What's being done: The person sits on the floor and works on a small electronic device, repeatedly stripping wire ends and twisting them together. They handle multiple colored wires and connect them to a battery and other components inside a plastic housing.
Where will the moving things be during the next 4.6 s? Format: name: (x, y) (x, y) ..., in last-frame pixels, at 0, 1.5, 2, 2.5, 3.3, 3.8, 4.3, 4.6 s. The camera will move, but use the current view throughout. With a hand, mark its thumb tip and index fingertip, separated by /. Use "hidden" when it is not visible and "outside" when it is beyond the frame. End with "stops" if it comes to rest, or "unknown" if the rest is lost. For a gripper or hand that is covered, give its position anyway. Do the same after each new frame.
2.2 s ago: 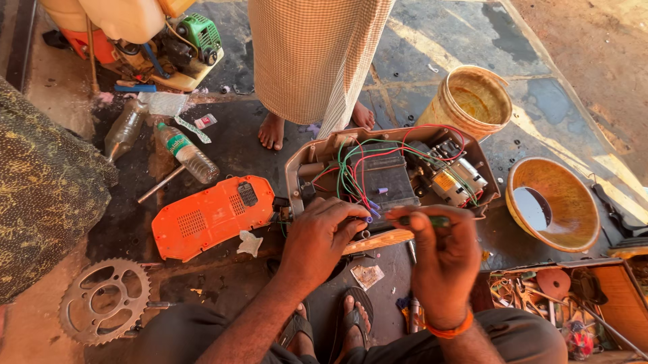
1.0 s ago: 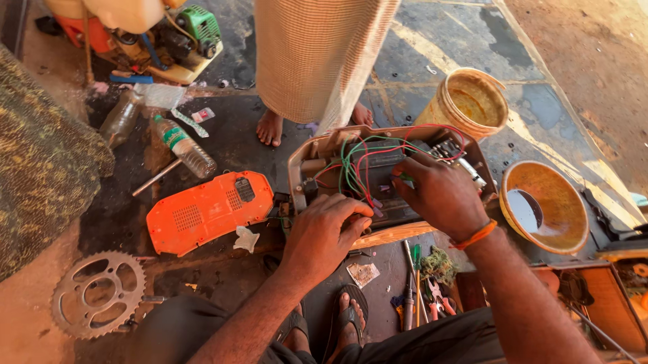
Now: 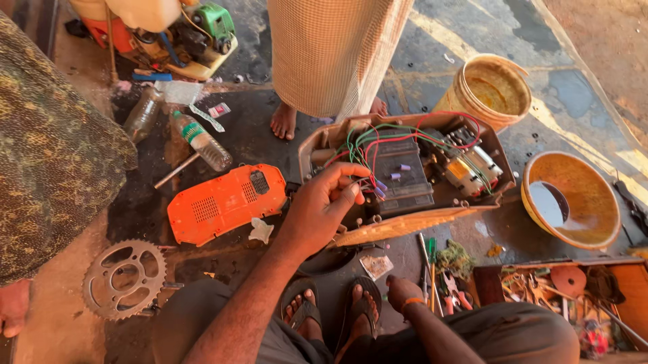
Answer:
bunch of red and green wires with purple caps: (367, 160) (374, 166) (373, 167) (372, 165) (370, 165) (372, 165) (381, 169) (381, 168)
thin black wire: hidden hidden hidden hidden hidden (384, 204) (343, 178) (337, 174)
left hand: (356, 191)/(365, 175) (388, 209)/(382, 195) (385, 209)/(378, 202) (385, 207)/(377, 200) (382, 206)/(373, 201) (369, 201)/(371, 194) (319, 164)/(334, 151) (305, 162)/(305, 133)
right hand: (382, 284)/(380, 277) (405, 216)/(405, 216) (411, 227)/(406, 212) (407, 208)/(396, 224) (397, 215)/(397, 210) (398, 222)/(403, 216) (411, 215)/(412, 212) (412, 215)/(413, 213)

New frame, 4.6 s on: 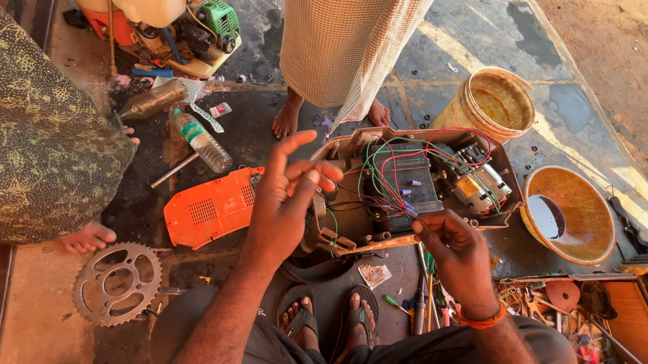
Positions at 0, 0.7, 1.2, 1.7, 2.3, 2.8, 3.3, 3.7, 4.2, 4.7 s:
bunch of red and green wires with purple caps: (387, 180) (381, 170) (374, 163) (375, 171) (373, 165) (373, 171) (378, 172) (385, 174) (386, 178) (392, 174)
thin black wire: (346, 188) hidden hidden hidden (360, 209) (360, 207) (355, 200) (351, 194) (347, 193) (361, 192)
left hand: (314, 174)/(316, 145) (360, 203)/(362, 194) (365, 214)/(371, 189) (366, 209)/(370, 193) (362, 204)/(368, 188) (361, 208)/(361, 198) (366, 211)/(369, 199) (335, 174)/(354, 169) (337, 184)/(339, 167) (328, 202)/(324, 188)
right hand: (417, 229)/(418, 227) (411, 217)/(412, 210) (383, 219)/(386, 212) (397, 218)/(399, 204) (395, 188)/(399, 176) (404, 205)/(413, 190) (383, 218)/(386, 201) (405, 216)/(407, 202) (410, 224)/(413, 212) (420, 216)/(423, 205)

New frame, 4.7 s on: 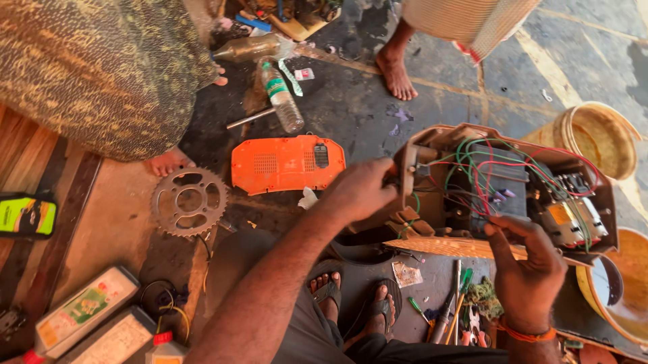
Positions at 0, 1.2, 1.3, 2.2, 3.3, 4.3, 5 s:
bunch of red and green wires with purple caps: (476, 180) (469, 180) (469, 180) (464, 180) stops
thin black wire: (433, 189) (434, 188) (434, 188) (428, 188) (416, 188) (395, 185) (338, 197)
left hand: (397, 188)/(395, 174) (386, 186)/(378, 193) (387, 185)/(379, 195) (379, 199)/(377, 194) (373, 177)/(370, 175) (365, 185)/(365, 188) (311, 163)/(311, 165)
right hand: (490, 230)/(497, 219) (478, 232)/(485, 218) (477, 232)/(484, 218) (426, 242)/(438, 223) (451, 213)/(460, 198) (473, 216)/(482, 207) (467, 218)/(476, 207)

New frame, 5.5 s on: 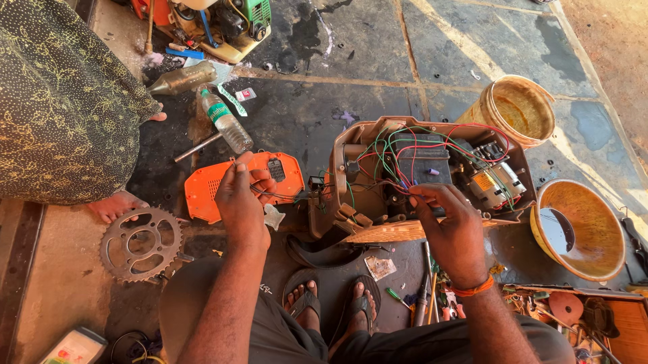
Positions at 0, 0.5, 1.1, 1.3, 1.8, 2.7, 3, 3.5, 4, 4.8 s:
thin black wire: (287, 197) (304, 202) (342, 189) (335, 190) (325, 193) stops
left hand: (241, 167)/(251, 153) (278, 172)/(282, 170) (334, 203)/(330, 197) (329, 199)/(330, 193) (322, 195)/(318, 194) (317, 197)/(311, 188) (316, 201)/(311, 200) stops
right hand: (414, 201)/(414, 189) (415, 203)/(415, 191) (417, 204)/(419, 190) (415, 203)/(416, 192) (418, 204)/(414, 188) (401, 211)/(414, 185) (412, 200)/(415, 183) (415, 204)/(421, 187) (427, 207)/(433, 192) (427, 199)/(430, 192)

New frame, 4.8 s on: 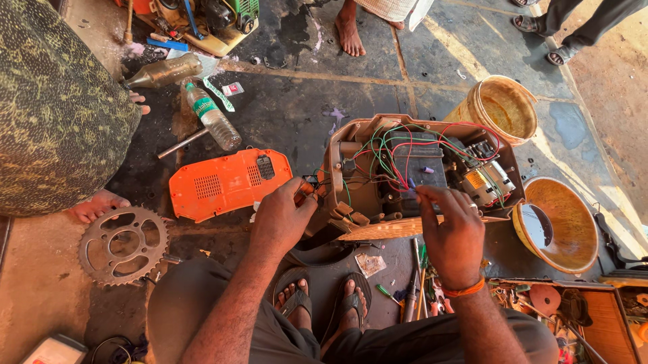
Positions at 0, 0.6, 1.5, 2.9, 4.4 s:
thin black wire: (319, 192) (319, 192) (314, 192) (285, 204) (315, 199)
left hand: (313, 199)/(305, 193) (314, 199)/(306, 198) (307, 193)/(300, 192) (250, 174)/(252, 178) (302, 189)/(292, 186)
right hand: (420, 197)/(423, 190) (423, 203)/(428, 196) (427, 210)/(430, 199) (428, 206)/(432, 196) (431, 203)/(436, 193)

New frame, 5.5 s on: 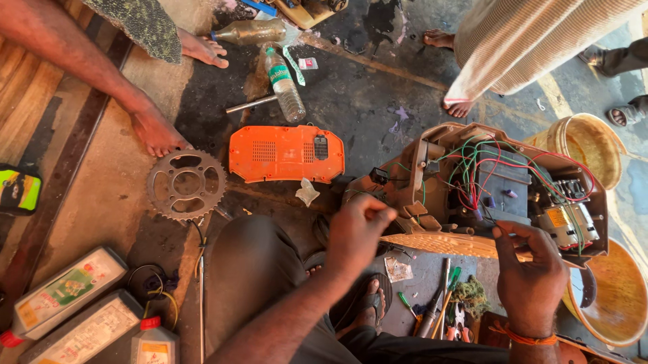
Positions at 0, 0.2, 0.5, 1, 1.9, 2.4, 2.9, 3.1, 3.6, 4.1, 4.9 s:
thin black wire: (397, 214) (395, 211) (408, 216) (432, 251) (415, 254) (430, 256) (401, 216) (395, 212) (371, 222) (364, 238) (359, 238)
small black switch with metal terminals: hidden hidden hidden (404, 215) (398, 208) (412, 202) (391, 168) (387, 158) (371, 170) (365, 182) (358, 198)
left hand: (393, 211)/(385, 211) (385, 203)/(377, 203) (406, 220)/(394, 220) (427, 246)/(423, 240) (367, 170)/(385, 192) (393, 208)/(406, 181) (389, 166)/(388, 151) (384, 153)/(386, 143) (367, 162)/(370, 151) (356, 175)/(361, 171) (354, 186)/(355, 187)
right hand: (497, 232)/(504, 225) (495, 232)/(503, 228) (490, 233)/(501, 224) (483, 241)/(503, 225) (419, 218)/(420, 207) (443, 208)/(439, 198) (434, 204)/(436, 187) (403, 248)/(399, 231) (353, 261)/(351, 244) (480, 219)/(488, 203) (419, 163)/(426, 143)

